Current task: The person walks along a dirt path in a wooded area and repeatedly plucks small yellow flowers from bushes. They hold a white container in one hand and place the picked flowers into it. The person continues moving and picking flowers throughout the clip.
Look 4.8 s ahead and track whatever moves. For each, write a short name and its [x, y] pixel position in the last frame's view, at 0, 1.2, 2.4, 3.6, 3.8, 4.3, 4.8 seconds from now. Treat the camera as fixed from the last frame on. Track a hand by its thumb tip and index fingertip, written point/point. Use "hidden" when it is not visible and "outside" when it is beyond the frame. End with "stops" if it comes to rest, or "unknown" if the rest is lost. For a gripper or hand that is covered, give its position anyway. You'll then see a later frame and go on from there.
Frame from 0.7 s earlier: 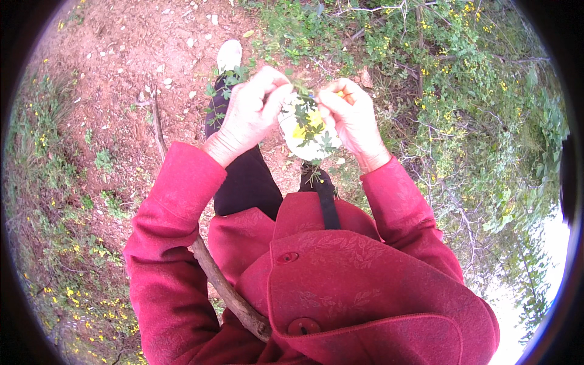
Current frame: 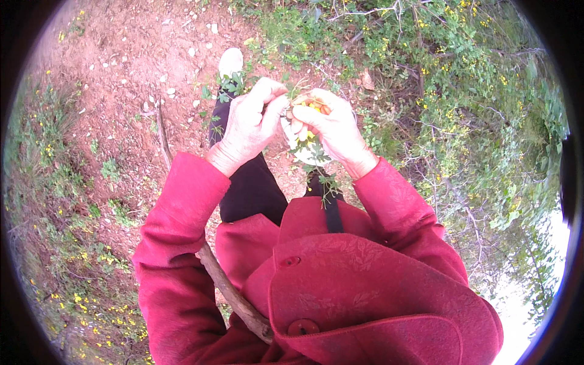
wooden walking stick: [203, 250] [203, 250] [182, 232] [220, 200] [217, 198] [217, 200] [220, 206]
leafy green sprig: [290, 102] [194, 77] hidden hidden hidden hidden hidden
left hand: [282, 100]/[281, 94] [175, 78]/[155, 69] [231, 342]/[247, 296] [256, 297]/[246, 295] [258, 301]/[252, 303] [262, 297]/[255, 299] [268, 317]/[265, 312]
right hand: [299, 109]/[292, 104] [304, 141]/[304, 140] [319, 175]/[321, 175] [277, 270]/[268, 253] [279, 272]/[269, 250] [283, 273]/[273, 256] [291, 281]/[274, 265]

